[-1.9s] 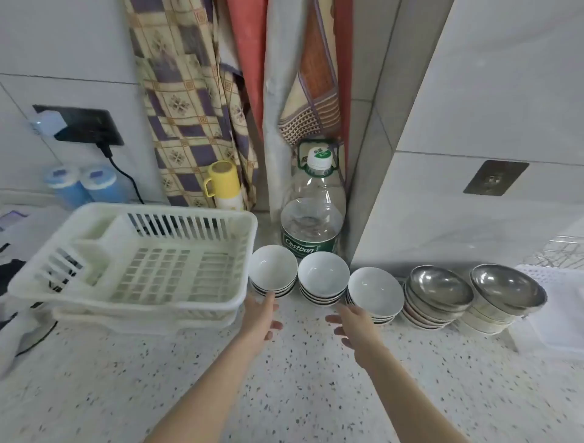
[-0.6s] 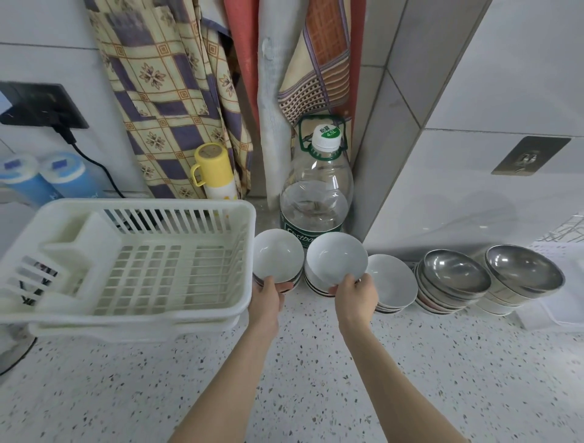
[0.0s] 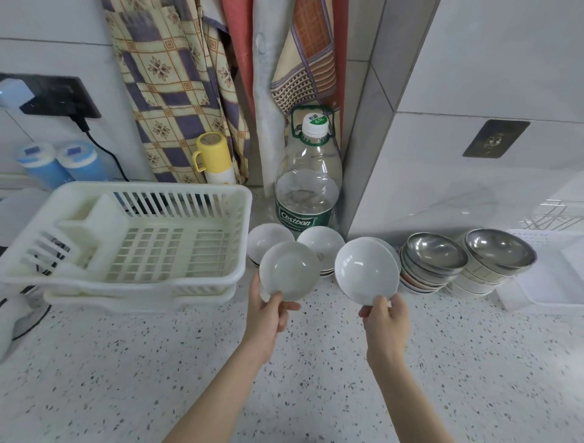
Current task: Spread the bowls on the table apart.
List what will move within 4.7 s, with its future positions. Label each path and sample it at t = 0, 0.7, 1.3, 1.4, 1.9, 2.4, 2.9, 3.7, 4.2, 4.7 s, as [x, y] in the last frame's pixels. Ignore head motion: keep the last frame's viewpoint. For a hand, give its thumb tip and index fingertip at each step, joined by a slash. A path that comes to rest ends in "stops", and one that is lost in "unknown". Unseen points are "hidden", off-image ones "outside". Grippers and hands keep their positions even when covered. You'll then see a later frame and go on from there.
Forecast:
greenish-white ceramic bowl: [289, 270] [265, 304] stops
white ceramic bowl: [367, 271] [330, 307] [327, 303] [325, 304] [323, 304] [322, 304] stops
white ceramic bowl: [268, 242] [268, 242] [268, 242] [268, 242] [268, 242] [268, 242] [268, 242] [269, 244] [274, 245] [285, 298]
white bowl with red emblem: [321, 247] [321, 247] [321, 247] [321, 247] [321, 247] [321, 247] [321, 247] [321, 249] [336, 247] [357, 284]
left hand: [279, 292]/[266, 263] [256, 326]/[245, 299] [257, 320]/[247, 296] [256, 317]/[247, 295] [258, 317]/[248, 296] [262, 316]/[246, 297] [267, 258]/[245, 256] [262, 266]/[262, 261] [270, 270]/[263, 253] [274, 326]/[261, 295]
right hand: [377, 305]/[369, 293] [348, 327]/[343, 316] [345, 324]/[339, 310] [344, 324]/[338, 310] [340, 322]/[335, 312] [338, 315]/[345, 309] [331, 269]/[326, 282] [332, 268]/[321, 271] [346, 277]/[336, 279] [368, 320]/[365, 324]

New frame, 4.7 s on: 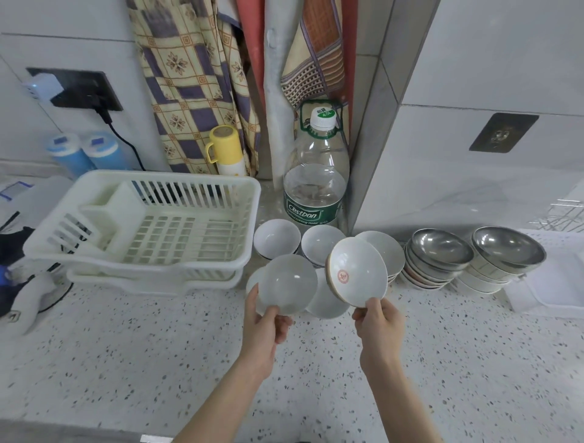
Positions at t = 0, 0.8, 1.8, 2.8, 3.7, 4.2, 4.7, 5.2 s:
white ceramic bowl: [287, 284] [161, 328] [144, 305] [143, 309] stops
white bowl with red emblem: [357, 272] [242, 327] [199, 313] stops
left hand: [276, 310]/[264, 280] [155, 358]/[143, 329] [128, 323]/[124, 298] [128, 333]/[122, 306] [123, 320]/[119, 314] [257, 282]/[260, 283] [276, 249]/[271, 249] [270, 254]/[260, 235]
right hand: [367, 308]/[363, 311] [268, 350]/[259, 362] [212, 340]/[202, 337] [215, 329]/[226, 311] [238, 317]/[233, 316] [335, 284]/[326, 285] [338, 261]/[331, 271] [332, 267]/[327, 266]

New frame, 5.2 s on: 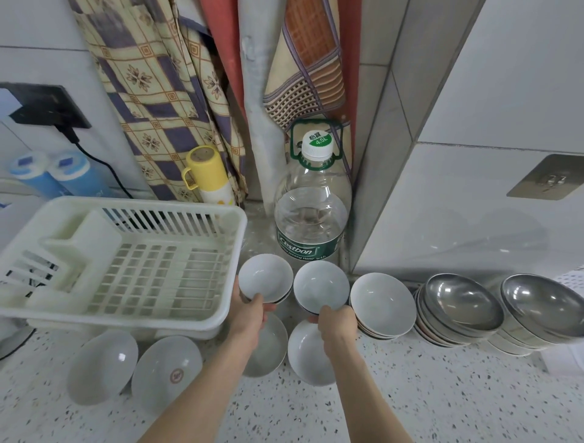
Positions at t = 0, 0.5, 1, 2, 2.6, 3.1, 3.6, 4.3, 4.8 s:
white ceramic bowl: [266, 278] [264, 277] [262, 305] outside [227, 434] [235, 429] [237, 435] [239, 430] [236, 423]
white ceramic bowl: [321, 286] [321, 285] [328, 308] outside [315, 442] [316, 434] stops
left hand: [257, 298]/[246, 272] [259, 302]/[245, 275] [258, 330]/[246, 298] outside/[197, 423] outside/[206, 409] outside/[214, 407] outside/[214, 409] outside/[209, 406] outside
right hand: [328, 316]/[323, 312] [326, 311]/[319, 307] [340, 346]/[330, 338] outside outside outside outside outside outside

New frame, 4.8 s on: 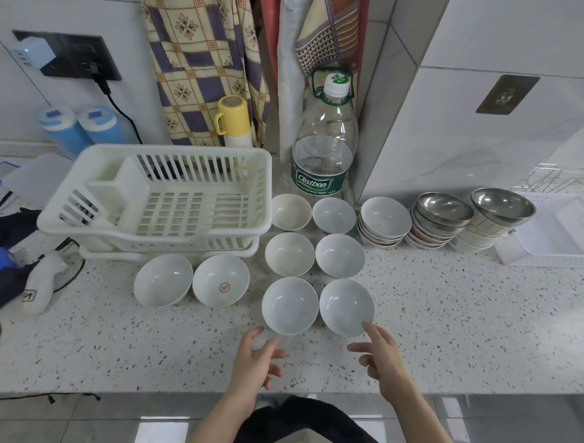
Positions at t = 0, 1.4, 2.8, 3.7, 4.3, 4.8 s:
white bowl with orange pattern: [385, 217] [383, 217] [338, 239] [346, 262] [346, 267] [367, 277]
white ceramic bowl: hidden hidden [389, 218] [406, 273] [396, 271] [394, 270]
left hand: [278, 338]/[267, 327] [367, 224]/[360, 206] [326, 258]/[329, 254] [335, 283]/[339, 274] [335, 289]/[334, 272] [353, 297]/[351, 273]
right hand: [363, 322]/[362, 322] [421, 246]/[414, 247] [403, 233]/[400, 236] [426, 290]/[417, 289] [416, 282]/[407, 276] [424, 283]/[419, 275]

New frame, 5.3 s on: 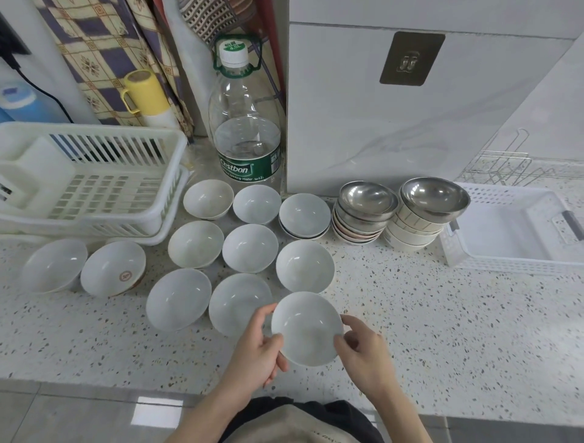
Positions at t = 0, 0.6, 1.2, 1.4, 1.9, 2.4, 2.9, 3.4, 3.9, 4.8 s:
white bowl with red pattern: [305, 215] [305, 215] [305, 215] [305, 215] [305, 215] [304, 217] [303, 216] [282, 194] [266, 253] [305, 277]
stainless steel bowl: [368, 201] [368, 201] [368, 201] [368, 201] [368, 201] [368, 201] [368, 201] [384, 178] [388, 273] [373, 281]
left hand: [278, 334]/[284, 305] [297, 336]/[282, 295] [289, 337]/[275, 296] [287, 326]/[274, 289] [288, 216]/[271, 205] [284, 221]/[277, 203] [282, 214]/[285, 200] [258, 211]/[261, 187] [244, 280]/[249, 258] [294, 307]/[290, 284]
right hand: [337, 336]/[330, 320] [340, 340]/[330, 323] [331, 336]/[327, 320] [331, 325]/[328, 317] [390, 236]/[386, 235] [395, 207]/[386, 211] [390, 213]/[384, 225] [406, 206]/[398, 204] [409, 305]/[407, 289] [396, 299]/[399, 289]

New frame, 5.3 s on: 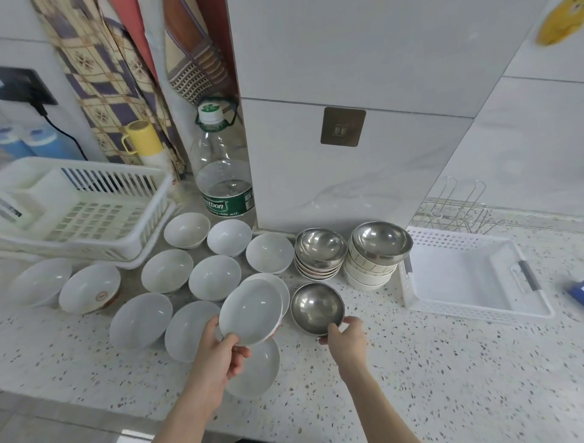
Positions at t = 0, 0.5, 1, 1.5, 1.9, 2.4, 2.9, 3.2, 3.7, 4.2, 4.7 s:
white bowl with red pattern: [251, 311] [275, 330] [316, 365] [317, 373] [313, 370] stops
stainless steel bowl: [320, 248] [320, 248] [320, 248] [320, 248] [320, 248] [320, 248] [320, 248] [320, 248] [281, 237] [245, 256] [238, 279]
left hand: [235, 339]/[234, 315] [248, 350]/[253, 316] [299, 374]/[298, 341] [309, 410]/[298, 337] [305, 402]/[288, 332] [305, 385]/[286, 325] [301, 244]/[286, 240] [305, 247]/[298, 239] [260, 250]/[260, 240] [226, 273]/[225, 264] [217, 296]/[216, 287]
right hand: [334, 329]/[341, 320] [341, 329]/[341, 327] [344, 381]/[337, 364] [344, 388]/[337, 369] [342, 384]/[334, 364] [340, 367]/[336, 360] [351, 286]/[345, 278] [348, 286]/[342, 280] [334, 264]/[330, 280] [334, 268]/[330, 267] [342, 283]/[331, 280]

